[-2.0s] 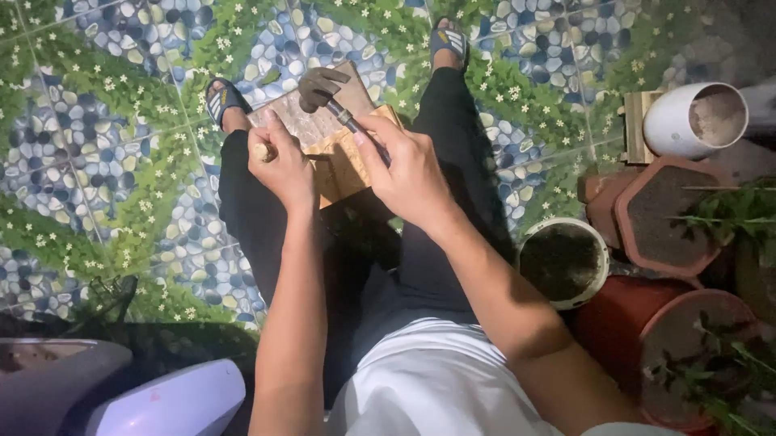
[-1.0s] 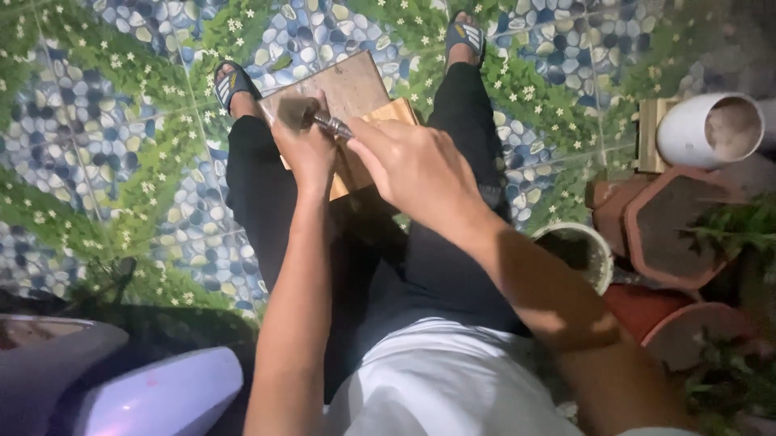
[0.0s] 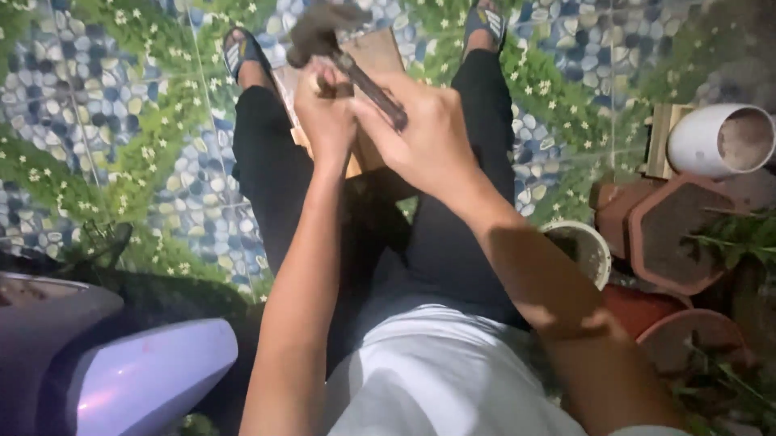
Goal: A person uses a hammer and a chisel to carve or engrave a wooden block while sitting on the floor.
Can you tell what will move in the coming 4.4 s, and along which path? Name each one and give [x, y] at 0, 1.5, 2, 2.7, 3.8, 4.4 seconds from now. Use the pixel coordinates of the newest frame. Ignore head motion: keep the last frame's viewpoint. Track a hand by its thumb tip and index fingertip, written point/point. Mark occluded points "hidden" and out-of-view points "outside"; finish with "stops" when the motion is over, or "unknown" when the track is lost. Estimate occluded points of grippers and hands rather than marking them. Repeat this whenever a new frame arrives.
claw hammer with dark handle: [344, 63] [318, 65] [317, 70] [311, 76] stops
left hand: [338, 76]/[329, 94] [376, 90]/[372, 88] [370, 90]/[368, 89] [369, 93]/[367, 92] [367, 95]/[366, 98] [365, 88]/[367, 93]
right hand: [355, 104]/[363, 85] [349, 91]/[343, 66] [355, 97]/[335, 78] [346, 101]/[331, 82] [345, 97]/[333, 92] [345, 98]/[327, 78]

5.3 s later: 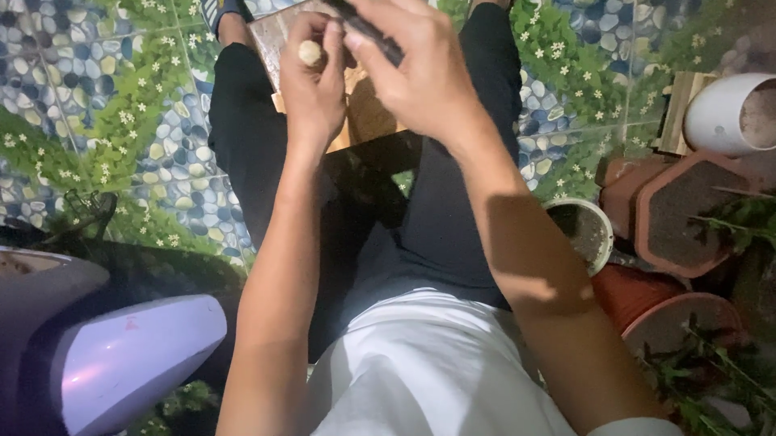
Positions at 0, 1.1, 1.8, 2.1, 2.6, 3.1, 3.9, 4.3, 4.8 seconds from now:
claw hammer with dark handle: [344, 11] [326, 11] [341, 19] [324, 23] [327, 12] [327, 24] [330, 27] [330, 32] [332, 35]
wooden-handled chisel: [310, 53] [305, 40] [333, 29] [342, 42] [341, 37] [326, 32] stops
left hand: [335, 26]/[341, 40] [328, 23]/[339, 10] [363, 31]/[355, 31] [359, 41]/[359, 45] [358, 19]/[358, 18] [354, 23]/[354, 35] [359, 34]/[351, 46] [345, 38]/[346, 48] [351, 40]/[352, 44]
right hand: [355, 36]/[348, 20] [374, 57]/[359, 36] [331, 48]/[327, 0] [322, 50]/[323, 38] [314, 43]/[360, 44] [299, 44]/[332, 44] [311, 46]/[337, 53] [310, 48]/[343, 58] [312, 50]/[342, 58]

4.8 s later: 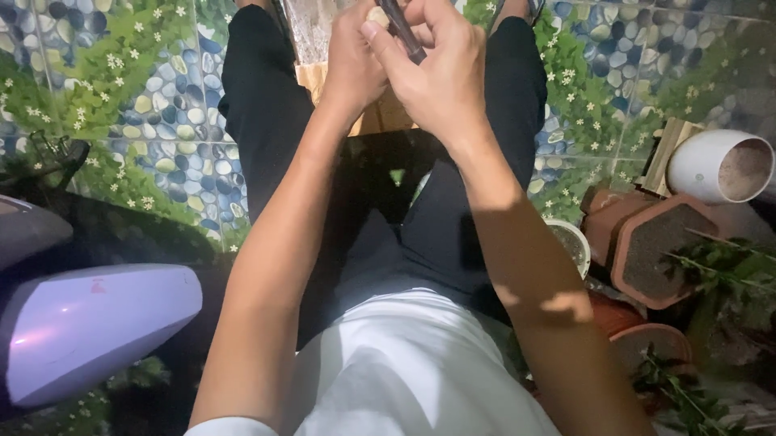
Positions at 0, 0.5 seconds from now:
left hand: [399, 26]/[400, 31] [400, 21]/outside

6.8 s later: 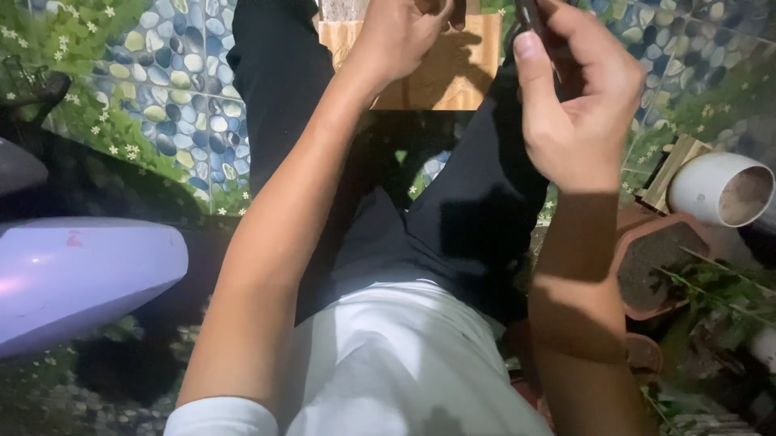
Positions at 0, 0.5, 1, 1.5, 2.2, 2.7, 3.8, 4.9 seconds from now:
claw hammer with dark handle: [530, 17] [524, 21] [535, 32] [523, 58] [521, 63] [542, 59] [545, 57] [544, 42]
wooden-handled chisel: [430, 5] [442, 35] [452, 63] [462, 88] [453, 88] [449, 89] [456, 87] [461, 78]
right hand: [528, 36]/[530, 7] [526, 52]/[521, 36] [526, 80]/[538, 53] [480, 108]/[499, 86] [494, 97]/[498, 98] [499, 96]/[508, 99] [509, 90]/[516, 107] [535, 72]/[520, 90]

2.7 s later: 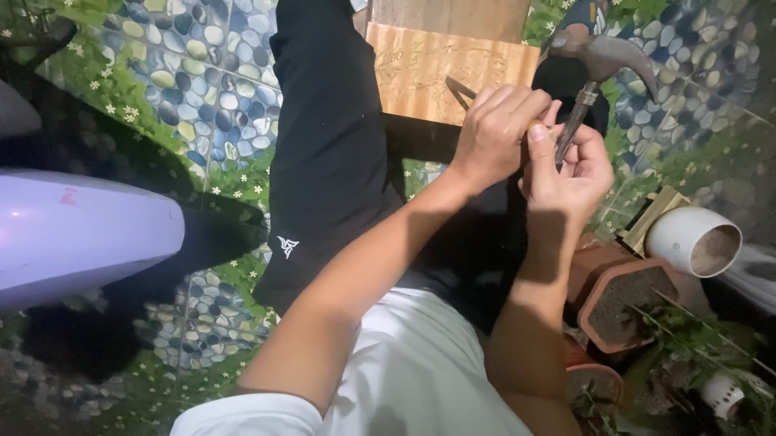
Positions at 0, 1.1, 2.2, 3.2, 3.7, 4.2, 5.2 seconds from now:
claw hammer with dark handle: [587, 97] [594, 96] [600, 83] [653, 119] [573, 107] [605, 99] [582, 39]
wooden-handled chisel: [495, 109] [501, 109] [508, 100] [505, 78] [492, 76] [501, 69] [505, 74]
left hand: [560, 116]/[541, 121] [564, 92]/[546, 117] [573, 84]/[544, 103] [556, 47]/[526, 72] [546, 55]/[558, 47] [552, 44]/[531, 62] [561, 59]/[569, 37]
right hand: [539, 124]/[546, 128] [553, 120]/[555, 137] [587, 108]/[567, 122] [628, 149]/[604, 162] [585, 134]/[584, 180] [605, 134]/[602, 188] [560, 68]/[564, 55]

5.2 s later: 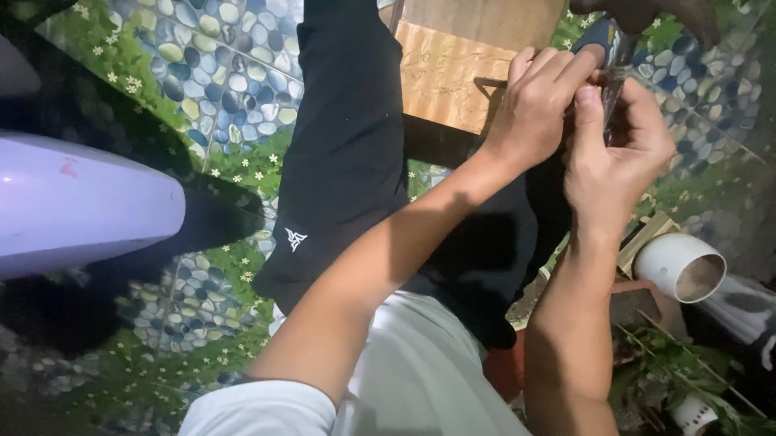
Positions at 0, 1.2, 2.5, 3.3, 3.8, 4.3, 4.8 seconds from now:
claw hammer with dark handle: [618, 63] [604, 52] [641, 60] [643, 122] [710, 133] [704, 108] [658, 72]
wooden-handled chisel: [531, 87] [528, 84] [542, 83] [534, 77] [538, 74] [537, 72] [544, 76]
left hand: [590, 79]/[600, 58] [572, 67]/[573, 66] [604, 70]/[587, 62] [600, 57]/[581, 58] [594, 52]/[577, 61] [594, 51]/[579, 61] [592, 63]/[589, 40]
right hand: [593, 89]/[597, 77] [583, 77]/[584, 66] [627, 89]/[625, 77] [632, 158]/[634, 149] [664, 163]/[653, 186] [678, 143]/[666, 150] [619, 97]/[630, 105]

